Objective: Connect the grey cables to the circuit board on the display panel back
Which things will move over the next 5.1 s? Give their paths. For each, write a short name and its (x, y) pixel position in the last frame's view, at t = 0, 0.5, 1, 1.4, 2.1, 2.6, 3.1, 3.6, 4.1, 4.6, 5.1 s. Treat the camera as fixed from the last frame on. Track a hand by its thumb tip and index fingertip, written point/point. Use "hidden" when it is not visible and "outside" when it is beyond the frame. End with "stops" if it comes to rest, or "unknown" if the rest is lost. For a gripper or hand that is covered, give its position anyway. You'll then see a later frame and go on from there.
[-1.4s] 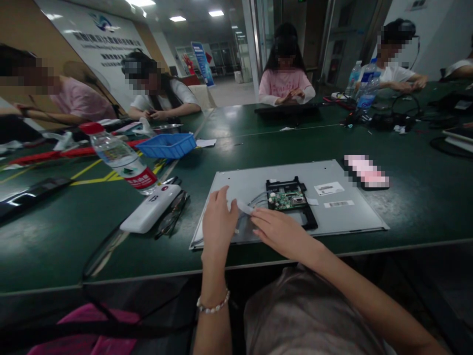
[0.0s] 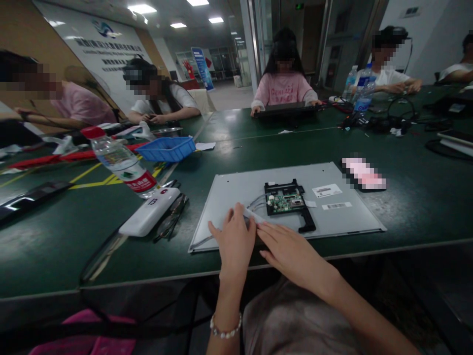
long white tape strip: (251, 215) (252, 215) (258, 217) (241, 226) (235, 213) (236, 214) hidden hidden hidden hidden (231, 197)
short white tape strip: (310, 204) (310, 204) (310, 202) (316, 195) hidden hidden (318, 193) (318, 193) hidden hidden hidden
left hand: (250, 219)/(245, 205) (256, 214)/(249, 195) (259, 220)/(263, 214) (243, 200)/(246, 200) (243, 205)/(247, 205) (243, 205)/(249, 204) (239, 205)/(244, 204) (266, 181)/(268, 175) (265, 184)/(269, 182) stops
right hand: (263, 253)/(255, 232) (298, 230)/(287, 217) (315, 204)/(308, 198) (318, 192)/(318, 193) (284, 185)/(279, 180) (276, 180)/(273, 182) (303, 176)/(299, 178) (305, 176)/(301, 178) (290, 178)/(285, 180) stops

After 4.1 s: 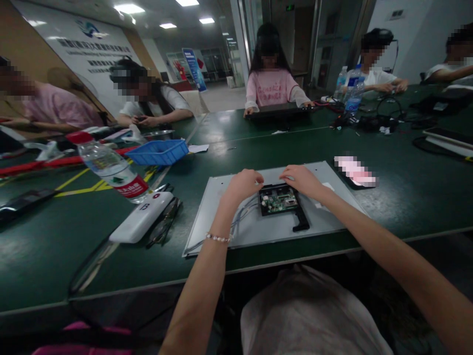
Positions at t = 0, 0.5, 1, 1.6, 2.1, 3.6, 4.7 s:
left hand: (259, 185)/(263, 184) (260, 184)/(263, 187) (260, 183)/(262, 187) (263, 183)/(265, 188) (263, 185)/(264, 188) (297, 190)/(294, 191) (295, 189)/(301, 187)
right hand: (284, 179)/(279, 181) (284, 183)/(278, 185) (281, 181)/(278, 183) (283, 183)/(279, 185) (284, 184)/(278, 185) (302, 191)/(296, 193) (311, 194)/(306, 194)

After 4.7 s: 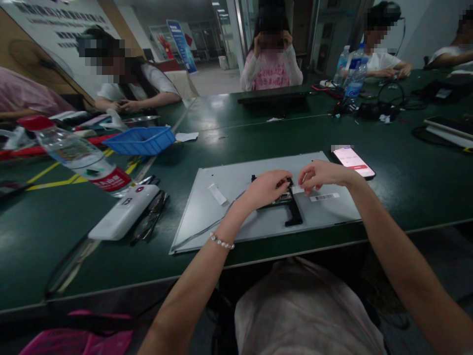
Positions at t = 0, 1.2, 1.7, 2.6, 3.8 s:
long white tape strip: (217, 194) (217, 194) (217, 194) (220, 203) (228, 203)
left hand: (288, 184)/(295, 180) (294, 192)/(297, 198) (287, 183)/(294, 186) (222, 202)/(226, 202) (233, 221)/(237, 204)
right hand: (305, 189)/(300, 188) (303, 196)/(297, 192) (304, 195)/(297, 196) (291, 182)/(287, 184) (243, 215)/(234, 214)

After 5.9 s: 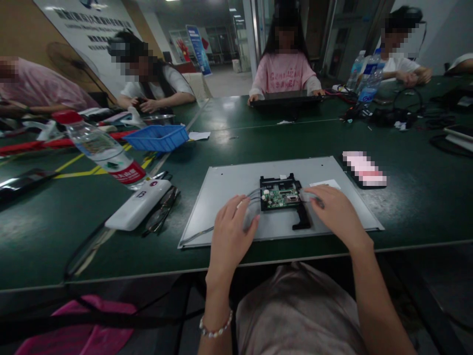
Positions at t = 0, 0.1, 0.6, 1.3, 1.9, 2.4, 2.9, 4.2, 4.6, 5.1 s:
long white tape strip: (242, 205) (242, 206) (238, 202) (239, 204) (235, 197) (233, 205) stops
short white tape strip: (305, 196) (305, 196) (305, 197) (306, 197) (316, 188) (315, 190) (315, 190) (315, 190) hidden hidden
left hand: (255, 216)/(252, 200) (255, 218)/(255, 203) (244, 216)/(249, 209) (243, 211)/(235, 192) (245, 209)/(239, 191) (271, 167)/(274, 164) (266, 177)/(272, 178) (266, 209)/(272, 171) stops
right hand: (312, 199)/(302, 193) (316, 200)/(305, 193) (312, 201)/(302, 199) (310, 200)/(300, 196) (327, 193)/(313, 185) (284, 179)/(279, 178) (288, 170)/(284, 172) (299, 170)/(298, 172) (280, 171)/(277, 172) (274, 177)/(271, 179)

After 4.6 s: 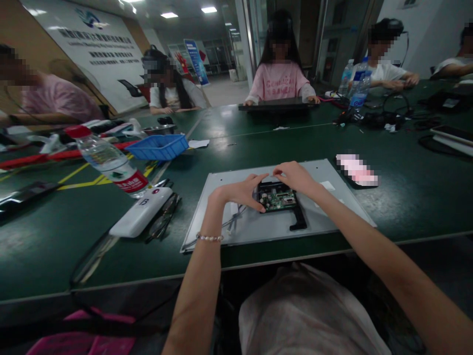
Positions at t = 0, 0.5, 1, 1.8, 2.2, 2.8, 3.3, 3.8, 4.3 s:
short white tape strip: hidden hidden hidden (311, 189) (308, 191) (301, 196) stops
left hand: (265, 211)/(269, 174) (265, 212)/(269, 172) (264, 212)/(269, 172) (265, 212)/(271, 169) (272, 205)/(278, 170) (288, 201)/(298, 187) (290, 207)/(304, 196) (290, 208)/(303, 202) (289, 208)/(303, 200)
right hand: (277, 175)/(274, 176) (272, 181)/(268, 183) (271, 183)/(268, 185) (317, 188)/(312, 183) (311, 190)/(308, 189) (305, 196)/(302, 195) (302, 198)/(299, 196) stops

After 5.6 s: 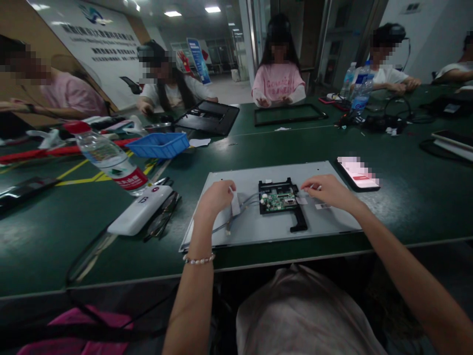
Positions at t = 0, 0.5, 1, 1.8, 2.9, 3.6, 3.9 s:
long white tape strip: (236, 203) (244, 214) (237, 210) (243, 213) (234, 213) (237, 194) (237, 193)
left hand: (230, 194)/(236, 192) (233, 201)/(235, 202) (232, 210)/(234, 201) (242, 216)/(241, 209) (236, 210)/(240, 208) (235, 207)/(240, 207) (243, 209)/(246, 209)
right hand: (307, 190)/(300, 191) (279, 207)/(267, 195) (250, 237)/(246, 227) (248, 264)/(248, 233) (306, 206)/(300, 200) (309, 202)/(302, 197) (304, 201)/(299, 196)

